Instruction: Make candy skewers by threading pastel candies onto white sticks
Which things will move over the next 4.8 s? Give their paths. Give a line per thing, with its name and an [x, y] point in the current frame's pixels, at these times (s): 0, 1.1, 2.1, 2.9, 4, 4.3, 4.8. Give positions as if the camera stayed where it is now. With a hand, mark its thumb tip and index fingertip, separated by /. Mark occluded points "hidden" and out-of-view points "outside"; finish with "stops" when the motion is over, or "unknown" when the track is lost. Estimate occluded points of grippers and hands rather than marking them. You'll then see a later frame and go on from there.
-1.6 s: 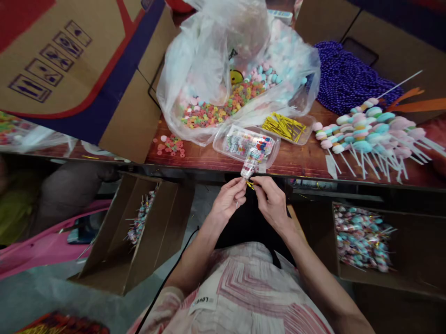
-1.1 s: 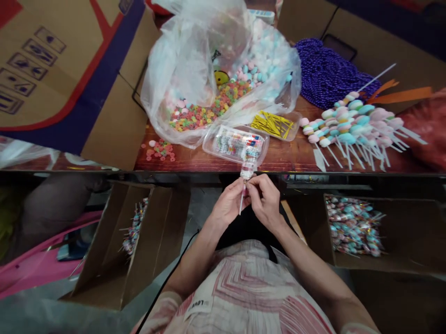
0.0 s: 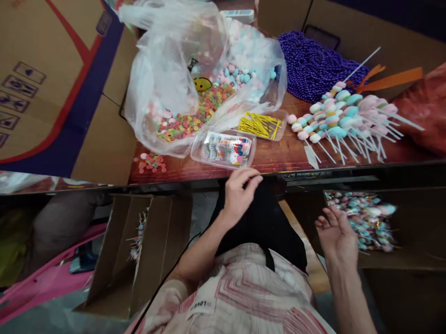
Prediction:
pink candy skewer: [298, 127] [298, 127] [298, 127] [298, 127] [299, 127] [298, 126] [264, 157]
clear printed candy wrapper: hidden [226, 163] [223, 180] [235, 177] [218, 171] [214, 172] [214, 166]
small clear plastic tray: [262, 125] [262, 125] [262, 125] [262, 125] [262, 125] [262, 125] [237, 137]
bunch of gold twist ties: [259, 125] [259, 125] [259, 125] [259, 125] [259, 125] [259, 125] [227, 145]
left hand: [259, 176]/[263, 174] [231, 164]/[230, 162] [222, 176]/[222, 181] [225, 172]/[226, 181] [205, 163]/[208, 170] [198, 166]/[203, 172] [201, 158]/[206, 168]
right hand: [339, 211]/[332, 209] [239, 162]/[237, 167] [242, 179]/[250, 191] [254, 175]/[256, 182] [304, 143]/[306, 140] [307, 141]/[306, 144] [274, 173]/[272, 175]

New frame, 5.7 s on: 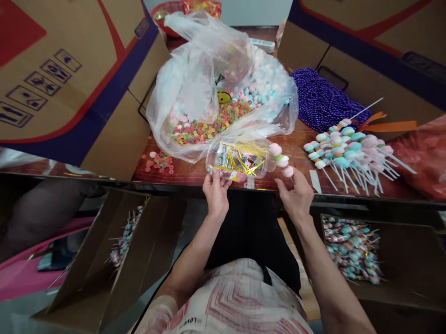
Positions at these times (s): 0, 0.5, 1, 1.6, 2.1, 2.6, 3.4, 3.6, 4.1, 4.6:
pink candy skewer: [282, 161] [277, 152] [315, 128] [252, 190] [239, 193] [233, 197] [233, 195] [231, 193] [224, 192] [219, 193]
clear printed candy wrapper: [229, 174] [223, 176] [226, 180] [219, 176] [217, 179] [219, 180] [216, 177] [219, 179] [217, 180] [213, 180]
small clear plastic tray: [261, 153] [276, 147] [288, 141] stops
left hand: [217, 167]/[218, 171] [213, 168]/[213, 174] [216, 171]/[216, 174] [209, 169]/[211, 174] [212, 175]/[215, 178] [220, 177]/[220, 179] [222, 180]/[225, 183] [228, 184]/[229, 184] [225, 187]/[228, 186] [218, 182]/[222, 183]
right hand: [278, 179]/[284, 169] [283, 162]/[285, 155] [310, 138]/[311, 145] [268, 207]/[262, 202] [255, 206]/[249, 204] [244, 211]/[242, 221] [250, 208]/[244, 211] [245, 207]/[239, 209] [239, 211]/[238, 220] [236, 209]/[233, 218]

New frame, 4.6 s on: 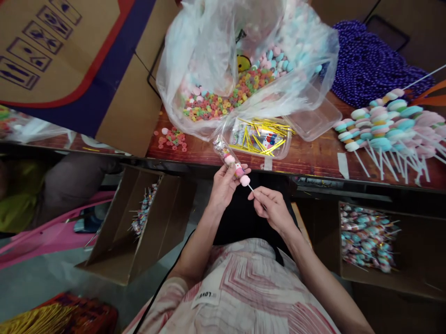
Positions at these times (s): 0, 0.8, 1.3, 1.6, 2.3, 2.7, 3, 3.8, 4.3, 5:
pink candy skewer: [238, 172] [231, 161] [224, 157] [214, 150] [240, 149] [252, 154] [252, 157] [260, 169] [255, 164] [284, 191]
clear printed candy wrapper: [230, 160] [231, 161] [224, 157] [213, 148] [240, 146] [253, 151] [254, 154] [262, 167] [256, 162] [284, 189]
single gold twist tie: hidden hidden hidden [259, 139] [251, 170] [246, 172] [246, 173] hidden hidden hidden
left hand: [236, 161]/[239, 163] [245, 171]/[249, 173] [234, 169]/[242, 163] [221, 162]/[228, 163] [240, 164]/[240, 165] [250, 172]/[244, 173] [247, 170]/[244, 175] [254, 182]/[253, 181] [257, 179]/[250, 184] [292, 198]/[286, 215]
right hand: [254, 191]/[250, 200] [248, 188]/[245, 197] [239, 175]/[239, 191] [257, 141]/[259, 139] [260, 170]/[259, 174] [257, 175]/[254, 177] [253, 176]/[252, 181] [256, 183]/[253, 184] [257, 186]/[250, 184] [292, 201]/[287, 207]

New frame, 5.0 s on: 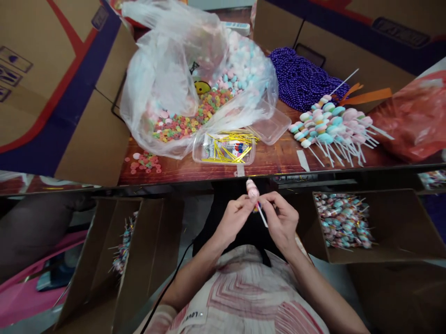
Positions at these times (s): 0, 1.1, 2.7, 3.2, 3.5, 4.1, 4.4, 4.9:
bunch of gold twist ties: [230, 147] [230, 147] [232, 138] [262, 124] [263, 126] [256, 131] [253, 128] [258, 129]
left hand: [258, 197]/[260, 213] [216, 148]/[214, 142] [230, 139]/[227, 136] [255, 112]/[258, 114] [246, 127]/[248, 128] [237, 131]/[239, 135] [247, 128]/[249, 141] [197, 137]/[202, 144]
right hand: [261, 199]/[258, 206] [255, 168]/[251, 169] [238, 127]/[235, 131] [269, 113]/[263, 115] [270, 123]/[265, 120] [266, 131]/[264, 137] [263, 123]/[259, 130] [242, 155]/[236, 153]

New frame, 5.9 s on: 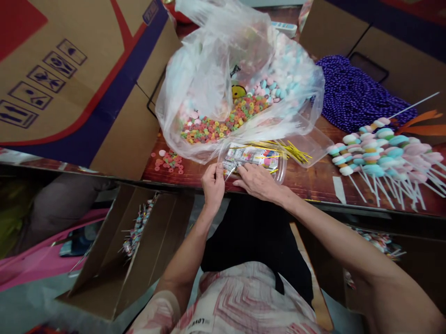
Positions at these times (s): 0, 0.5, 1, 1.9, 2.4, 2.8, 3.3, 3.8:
clear printed candy wrapper: [227, 173] [228, 172] [228, 174] [237, 176] [231, 178] [232, 174] [226, 180] [219, 181]
left hand: [220, 164]/[224, 172] [221, 165]/[225, 172] [220, 167]/[225, 172] [231, 178]/[232, 173] [229, 176]/[231, 172] [229, 176]/[231, 174] [225, 177]/[226, 176] [219, 175]/[221, 174]
right hand: [235, 183]/[241, 176] [236, 174]/[241, 176] [272, 132]/[283, 146] [273, 156]/[270, 159] [257, 150]/[253, 151] [243, 149]/[238, 147] [284, 155]/[282, 157] unknown

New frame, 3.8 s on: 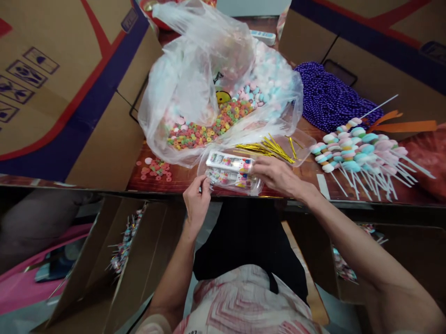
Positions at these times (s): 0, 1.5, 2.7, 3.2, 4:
clear printed candy wrapper: [208, 186] [194, 188] stops
left hand: [207, 179]/[209, 179] [192, 181]/[194, 181] stops

